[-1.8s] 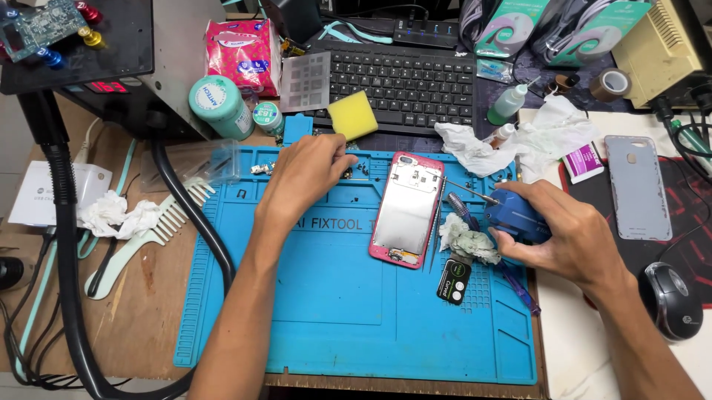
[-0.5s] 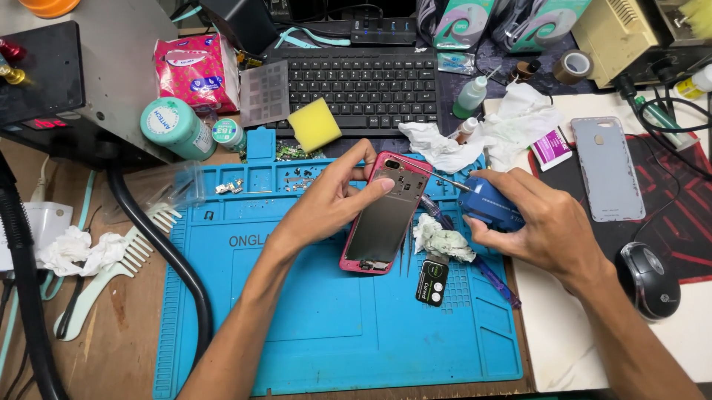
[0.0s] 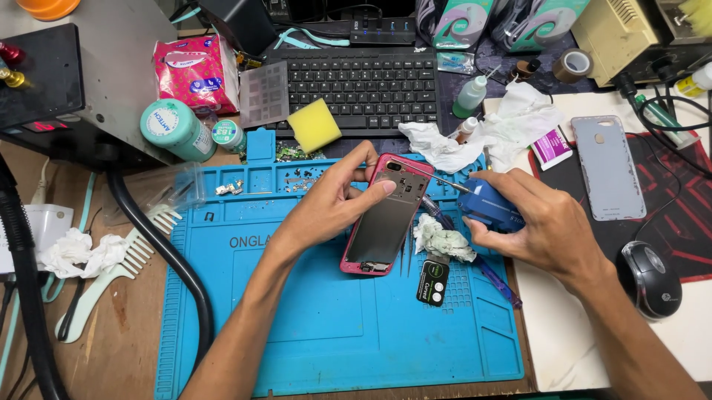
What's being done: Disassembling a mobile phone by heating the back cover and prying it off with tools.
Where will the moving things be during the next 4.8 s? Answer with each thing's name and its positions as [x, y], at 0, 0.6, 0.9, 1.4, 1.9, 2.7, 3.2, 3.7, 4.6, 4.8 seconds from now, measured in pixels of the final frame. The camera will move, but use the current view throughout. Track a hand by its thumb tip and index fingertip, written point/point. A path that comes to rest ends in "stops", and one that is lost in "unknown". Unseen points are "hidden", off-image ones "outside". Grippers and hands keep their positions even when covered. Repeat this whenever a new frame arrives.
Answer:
pink phone frame: [386, 216] [386, 216] [386, 217] [383, 221] [389, 198] [380, 201] [388, 227] [391, 245] [393, 241] [394, 240]
blue electric glue remover tool: [492, 206] [492, 206] [490, 209] [486, 218] [509, 188] [517, 209] [532, 203] [530, 196] [564, 216] [564, 216]
left hand: [393, 183]/[371, 184] [393, 184]/[371, 185] [396, 185]/[371, 184] [391, 188]/[372, 186] [384, 165]/[373, 155] [374, 159]/[360, 154] [400, 187]/[396, 180] [411, 202]/[405, 196] [418, 194]/[406, 191] [420, 194]/[407, 190]
right hand: [469, 224]/[477, 179] [471, 223]/[477, 178] [470, 224]/[472, 180] [466, 235]/[469, 185] [483, 200]/[500, 157] [486, 215]/[505, 178] [501, 200]/[538, 176] [496, 193]/[527, 148] [501, 176]/[501, 171] [495, 182]/[495, 178]

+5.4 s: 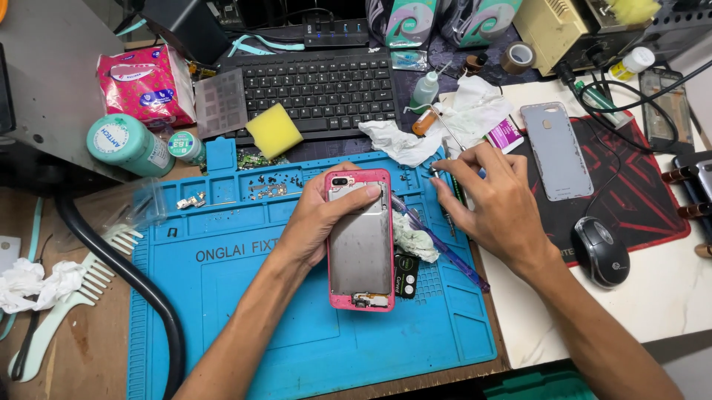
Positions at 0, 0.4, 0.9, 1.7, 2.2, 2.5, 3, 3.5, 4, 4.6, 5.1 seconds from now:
pink phone frame: [360, 240] [367, 230] [378, 227] [371, 225] [385, 259] stops
left hand: [383, 193]/[372, 188] [381, 191]/[370, 178] [392, 208]/[380, 186] [381, 202]/[369, 188] [407, 213]/[397, 206] [409, 223]/[402, 213] stops
right hand: [438, 180]/[437, 167] [412, 229]/[403, 190] [408, 247]/[407, 195] [419, 236]/[408, 195] [425, 211]/[411, 203] [422, 213]/[409, 209] stops

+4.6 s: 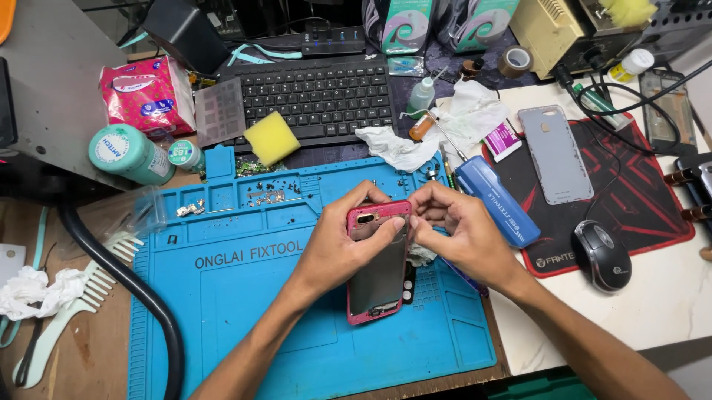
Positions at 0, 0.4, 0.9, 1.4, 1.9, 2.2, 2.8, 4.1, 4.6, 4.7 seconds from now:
pink phone frame: [377, 260] [376, 260] [381, 264] [380, 263] [377, 268] [384, 266] [393, 267] [385, 260] [376, 248] [375, 248]
green-handled craft knife: [461, 213] [461, 213] [461, 213] [461, 213] [461, 213] [461, 213] [461, 213] [461, 213] [467, 171] [469, 170]
left hand: [397, 223]/[393, 215] [398, 222]/[392, 215] [397, 221]/[393, 213] [397, 222]/[391, 216] [397, 215]/[389, 210] [401, 214]/[392, 210] [413, 219]/[403, 213] [402, 211]/[391, 207] [391, 201]/[381, 197] [390, 200]/[380, 196]
right hand: [407, 219]/[402, 215] [407, 214]/[403, 212] [415, 210]/[408, 212] [411, 214]/[406, 212] [440, 185]/[426, 182] [462, 162]/[453, 158] [449, 160]/[453, 156] [453, 145]/[459, 144] [480, 130]/[490, 103] [471, 147]/[470, 115]

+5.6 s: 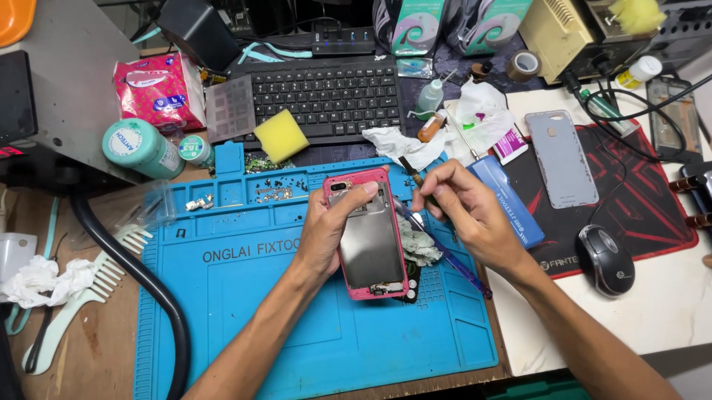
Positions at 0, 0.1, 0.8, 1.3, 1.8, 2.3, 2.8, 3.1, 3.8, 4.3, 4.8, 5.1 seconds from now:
pink phone frame: [367, 233] [364, 233] [355, 229] [356, 243] [360, 248] [363, 246] [359, 242] [362, 247] [361, 245] [354, 239] stops
green-handled craft knife: [434, 198] [434, 205] [467, 220] [436, 263] [422, 283] [420, 275] [419, 274] [418, 277] [423, 270] [422, 270] [415, 283] [411, 279]
left hand: [376, 192]/[374, 192] [378, 186]/[375, 188] [370, 184]/[369, 185] [377, 204]/[378, 196] [374, 208]/[380, 192] [370, 203]/[375, 180] [369, 200]/[374, 177] [373, 204]/[379, 183] [371, 199]/[376, 181] [356, 194]/[363, 177] stops
right hand: [434, 185]/[424, 191] [432, 189]/[421, 195] [448, 215]/[452, 198] [404, 242]/[416, 236] [397, 254]/[399, 252] [394, 240]/[398, 244] [391, 241]/[398, 243] [391, 244]/[399, 249] [394, 240]/[401, 244] [391, 242]/[400, 247] [387, 249]/[396, 252] [384, 245]/[393, 248]

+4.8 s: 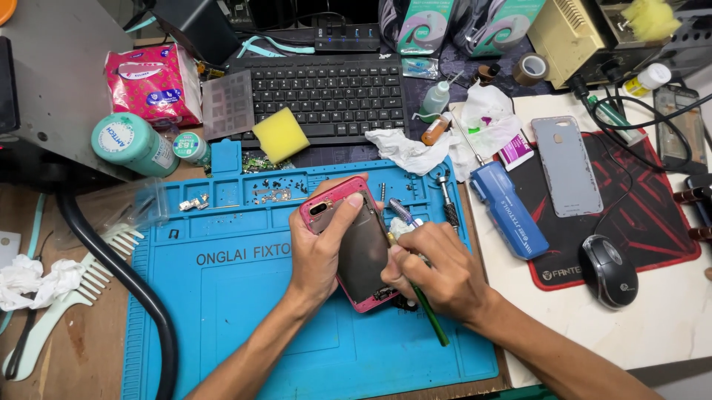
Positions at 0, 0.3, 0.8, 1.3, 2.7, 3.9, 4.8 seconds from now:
green-handled craft knife: [416, 289] [413, 284] [427, 285] [425, 281] [424, 273] stops
right hand: [388, 253]/[397, 256] [385, 248]/[394, 251] [394, 252]/[403, 257] [393, 247]/[403, 253] [390, 239]/[400, 247] [390, 242]/[401, 250] [392, 247]/[397, 252]

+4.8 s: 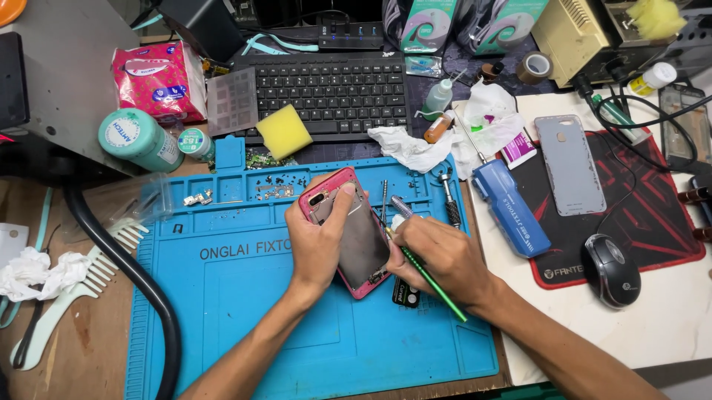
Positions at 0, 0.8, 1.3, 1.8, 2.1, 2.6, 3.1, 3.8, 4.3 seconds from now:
pink phone frame: [348, 232] [346, 229] [336, 225] [329, 220] [332, 223] [336, 225] [340, 228] [352, 238] [336, 232]
green-handled craft knife: [423, 271] [430, 266] [419, 280] [418, 282] [420, 280] [423, 286] [422, 283] [419, 274] [418, 284]
left hand: [352, 187]/[357, 180] [347, 186]/[350, 182] [330, 179]/[332, 156] [319, 176]/[318, 154] [324, 178]/[325, 156] [329, 180]/[329, 157] [337, 184]/[337, 161] [351, 193]/[354, 172] [334, 185]/[338, 161]
right hand: [392, 244]/[398, 248] [394, 236]/[394, 234] [386, 249]/[388, 248] [387, 250]/[389, 254] [389, 248]/[390, 250] [392, 252]/[399, 257] [390, 250]/[397, 257] [390, 244]/[395, 245] [389, 254]/[396, 257]

